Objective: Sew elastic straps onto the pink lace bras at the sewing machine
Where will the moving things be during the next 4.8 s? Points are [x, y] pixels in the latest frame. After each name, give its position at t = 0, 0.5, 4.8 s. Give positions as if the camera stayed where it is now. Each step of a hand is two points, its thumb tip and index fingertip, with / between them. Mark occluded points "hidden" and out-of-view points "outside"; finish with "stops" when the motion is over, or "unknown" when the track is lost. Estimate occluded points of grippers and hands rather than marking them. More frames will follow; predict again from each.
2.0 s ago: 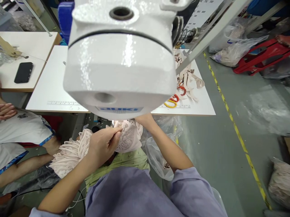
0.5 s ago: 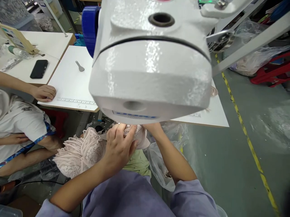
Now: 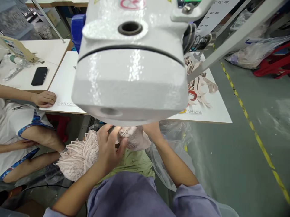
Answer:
pink lace bra: [134, 137] [128, 138] [118, 142]
left hand: [124, 137]/[120, 126] [114, 128]/[118, 125] unknown
right hand: [138, 112]/[137, 108] [139, 127]/[139, 122] [122, 147]/[121, 145]

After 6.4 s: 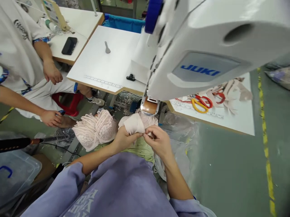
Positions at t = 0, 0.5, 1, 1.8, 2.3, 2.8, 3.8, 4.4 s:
pink lace bra: [135, 124] [137, 123] [138, 121] [140, 122] [140, 120] [145, 122] [136, 102] [137, 103]
left hand: [143, 133]/[142, 129] [142, 132]/[138, 133] [141, 128]/[135, 131] [145, 130]/[140, 132] [146, 127]/[142, 128] [121, 119]/[134, 111] [138, 118]/[149, 109] [143, 121]/[153, 107]
right hand: [144, 134]/[145, 136] [144, 134]/[144, 136] [148, 132]/[146, 129] [146, 133]/[146, 131] [146, 129]/[144, 130] [157, 123]/[153, 122] [155, 107]/[153, 109] [161, 108]/[156, 106]

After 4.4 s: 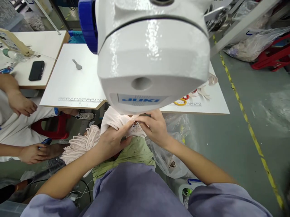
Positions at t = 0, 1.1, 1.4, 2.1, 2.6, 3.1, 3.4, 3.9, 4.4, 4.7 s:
pink lace bra: [117, 121] [115, 120] [115, 119] [114, 120] [117, 122] [134, 137] [136, 138] [129, 134] [126, 134] [129, 130]
left hand: [128, 135]/[133, 121] [130, 132]/[129, 118] [131, 130]/[129, 120] [130, 131]/[130, 115] [129, 133]/[121, 115] [146, 166]/[141, 142] [138, 162]/[140, 150] [127, 139]/[127, 146] [125, 139]/[127, 145] [126, 136]/[123, 143]
right hand: [140, 119]/[135, 119] [131, 106]/[132, 105] [131, 107]/[132, 101] [138, 103]/[138, 97] [140, 108]/[141, 104] [144, 134]/[141, 133] [133, 156]/[135, 162] [134, 138]/[132, 132] [129, 138]/[128, 134] [132, 138]/[130, 138]

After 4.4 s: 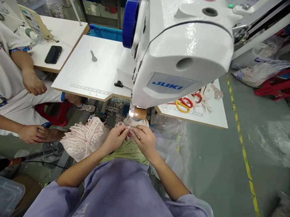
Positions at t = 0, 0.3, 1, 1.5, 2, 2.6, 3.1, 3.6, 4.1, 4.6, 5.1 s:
pink lace bra: [130, 127] [133, 124] [133, 128] [132, 127] [128, 128] [127, 127] [130, 127] [141, 133] [130, 124] [128, 118] [124, 114]
red and yellow scissors: [182, 105] [182, 105] [184, 134] [140, 144] [141, 149] [140, 143] [187, 105] stops
left hand: [130, 130]/[130, 136] [131, 128]/[127, 134] [126, 126]/[125, 133] [128, 130]/[127, 136] [124, 127]/[121, 134] [123, 128]/[121, 135] [128, 129]/[129, 135] [134, 141]/[138, 132] [141, 155]/[139, 126] [133, 130]/[137, 116] [131, 128]/[135, 112]
right hand: [133, 131]/[132, 127] [135, 132]/[133, 132] [182, 133]/[185, 128] [142, 147]/[141, 138] [143, 155]/[141, 142] [140, 147]/[139, 139] [163, 121]/[167, 110] [152, 124]/[153, 129] [146, 116]/[147, 117] [148, 102]/[145, 102] [145, 104]/[144, 103]

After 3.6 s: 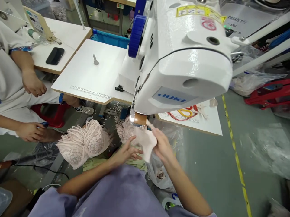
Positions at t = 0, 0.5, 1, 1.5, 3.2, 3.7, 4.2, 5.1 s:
pink lace bra: [140, 139] [130, 129] [128, 123] [125, 119] [125, 118] [125, 118] [124, 117] [129, 118]
left hand: [133, 146]/[137, 137] [141, 161]/[140, 131] [133, 135]/[137, 121] [131, 133]/[135, 118] [131, 131]/[135, 117] [131, 131]/[135, 117] [130, 130]/[133, 116] [135, 130]/[141, 118]
right hand: [152, 130]/[152, 135] [147, 122]/[147, 123] [148, 108]/[145, 108] [145, 110]/[144, 109] unknown

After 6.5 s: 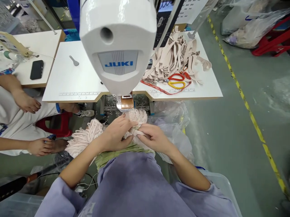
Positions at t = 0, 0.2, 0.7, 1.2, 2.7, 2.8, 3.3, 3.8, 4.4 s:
pink lace bra: [135, 129] [129, 134] [135, 130] [150, 119] [145, 143] [142, 139] [137, 134] [135, 137] [131, 135]
pink elastic strap: hidden hidden hidden hidden hidden hidden [159, 62] [155, 78] [146, 107]
left hand: [131, 135]/[139, 128] [126, 138]/[124, 143] [136, 146]/[126, 126] [121, 123]/[124, 116] [134, 123]/[132, 127] [137, 126]/[132, 133] [132, 127]/[129, 134] [130, 127]/[128, 135] [133, 125]/[135, 122]
right hand: [138, 134]/[139, 140] [139, 136]/[137, 138] [137, 127]/[135, 129] [191, 112]/[190, 113] [149, 123]/[151, 124] [158, 76]/[159, 79] [154, 56]/[159, 58] unknown

